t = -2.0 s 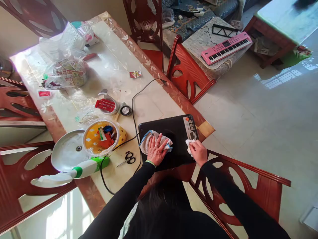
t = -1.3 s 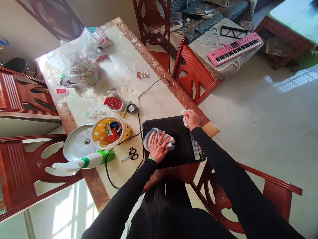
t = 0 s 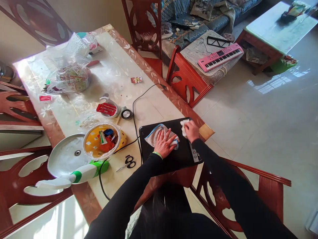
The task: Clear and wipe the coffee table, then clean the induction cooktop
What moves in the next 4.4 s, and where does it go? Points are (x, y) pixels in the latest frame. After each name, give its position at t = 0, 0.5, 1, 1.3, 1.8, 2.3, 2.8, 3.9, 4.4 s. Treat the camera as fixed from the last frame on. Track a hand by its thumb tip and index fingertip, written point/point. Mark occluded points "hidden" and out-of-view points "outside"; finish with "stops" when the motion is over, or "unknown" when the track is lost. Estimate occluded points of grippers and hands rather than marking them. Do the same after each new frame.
crumpled white tissue: (184, 127) (182, 120) (188, 116) (194, 143) (195, 142) (195, 136) (201, 149) (202, 142) (199, 136)
right hand: (186, 127)/(184, 129) (185, 119)/(182, 119) (191, 122)/(187, 119) (192, 147)/(188, 139) (194, 147)/(191, 138) (195, 141)/(192, 133) (202, 153)/(199, 147) (200, 147)/(200, 145) (195, 133)/(196, 133)

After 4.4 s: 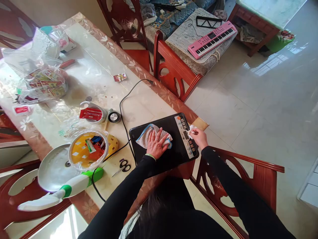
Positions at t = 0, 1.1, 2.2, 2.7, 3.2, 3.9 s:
crumpled white tissue: (192, 131) (189, 121) (172, 143) stops
blue-edged gray cloth: (153, 137) (153, 138) (146, 150) stops
green and white spray bottle: (73, 187) (73, 187) (73, 187) hidden hidden (224, 187)
left hand: (167, 144)/(168, 134) (167, 143)/(168, 133) (141, 173)/(144, 169) unknown
right hand: (188, 129)/(189, 129) (187, 124)/(187, 124) (188, 156)/(187, 149) (150, 182)/(149, 176) (105, 230)/(115, 186) (237, 183)/(233, 169)

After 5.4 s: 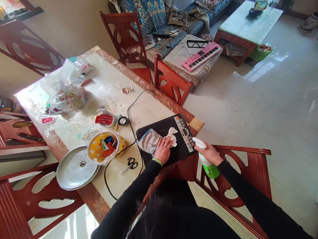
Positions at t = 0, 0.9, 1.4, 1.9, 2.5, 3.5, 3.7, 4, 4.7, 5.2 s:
crumpled white tissue: (172, 136) (172, 136) (172, 136) (172, 136) (172, 136) (144, 128) (168, 121) (142, 131) (141, 132) (135, 133)
blue-edged gray cloth: (150, 141) (149, 141) (151, 143) (150, 144) (150, 143) (153, 147) stops
green and white spray bottle: (208, 162) (194, 143) (174, 130) (153, 115) (146, 110) stops
left hand: (169, 150)/(173, 141) (162, 148)/(161, 138) (162, 150)/(162, 141) (160, 150)/(156, 139) (161, 150)/(157, 139) (163, 150)/(160, 140) stops
right hand: (194, 146)/(194, 144) (181, 133)/(181, 131) unknown

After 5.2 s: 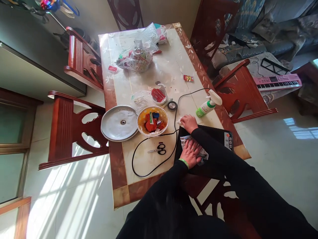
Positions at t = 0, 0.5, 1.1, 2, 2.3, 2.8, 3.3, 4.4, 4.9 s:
crumpled white tissue: (180, 122) (178, 130) (179, 126) (188, 128) (180, 139) (182, 125) (180, 133) (180, 127) (180, 124)
blue-edged gray cloth: (194, 148) (195, 147) (189, 148) (193, 155) (190, 158) (192, 156) stops
left hand: (202, 159)/(201, 146) (201, 158)/(201, 146) (200, 158)/(200, 146) (199, 169)/(200, 156) stops
right hand: (181, 126)/(179, 127) (179, 131)/(178, 133) (184, 124)/(182, 124) (192, 128)/(189, 128) (184, 137)/(180, 137) (186, 130)/(184, 130) (184, 131)/(182, 131) (185, 127)/(182, 128) (184, 123)/(182, 124)

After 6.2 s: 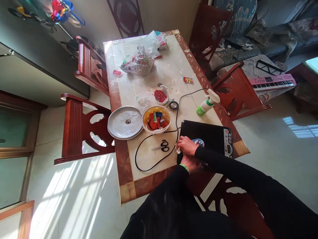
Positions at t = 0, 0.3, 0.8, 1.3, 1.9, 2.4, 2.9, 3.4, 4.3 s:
crumpled white tissue: (178, 149) (181, 123) (181, 123) (179, 126) (193, 129) (191, 135) (184, 129) (213, 125) (225, 146)
blue-edged gray cloth: (198, 145) (194, 151) (194, 151) (194, 151) (189, 148) (185, 146) (191, 145) (194, 147) (202, 131)
left hand: (202, 162)/(201, 150) (202, 164)/(203, 150) (201, 165)/(203, 150) (201, 164)/(202, 150) (199, 162)/(201, 150) (199, 162)/(200, 151) (198, 161)/(199, 153) (199, 159)/(202, 146) (207, 141)/(209, 130)
right hand: (179, 147)/(178, 149) (182, 122)/(180, 124) (182, 121)/(180, 123) (180, 125)/(178, 126) (193, 137)/(188, 132) (190, 143)/(186, 135) (179, 137)/(177, 130) (214, 127)/(210, 123) (225, 146)/(222, 144)

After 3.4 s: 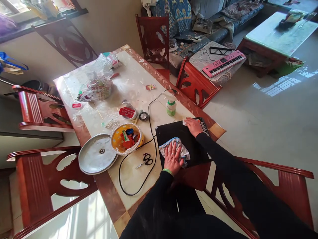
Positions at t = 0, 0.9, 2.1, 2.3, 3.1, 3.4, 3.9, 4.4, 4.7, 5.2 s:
crumpled white tissue: (185, 121) (202, 137) (212, 141) (208, 127) (203, 120) (206, 143) (205, 143) (201, 135) (203, 143) (207, 150)
blue-edged gray cloth: (174, 150) (176, 132) (177, 131) (176, 131) (177, 130) (177, 130) (177, 131) (177, 130) (186, 131) (186, 130)
left hand: (182, 159)/(181, 146) (184, 138)/(183, 128) (184, 138)/(183, 128) (184, 138)/(182, 128) (184, 138)/(182, 128) (185, 138)/(182, 128) (185, 138)/(182, 128) (184, 138)/(182, 128) (194, 139)/(193, 128) (194, 138)/(193, 128)
right hand: (186, 123)/(182, 120) (202, 136)/(199, 135) (214, 143)/(210, 141) (208, 129)/(205, 129) (204, 122)/(200, 121) (209, 146)/(204, 145) (205, 144)/(203, 144) (202, 136)/(199, 135) (206, 143)/(203, 142) (210, 151)/(206, 148)

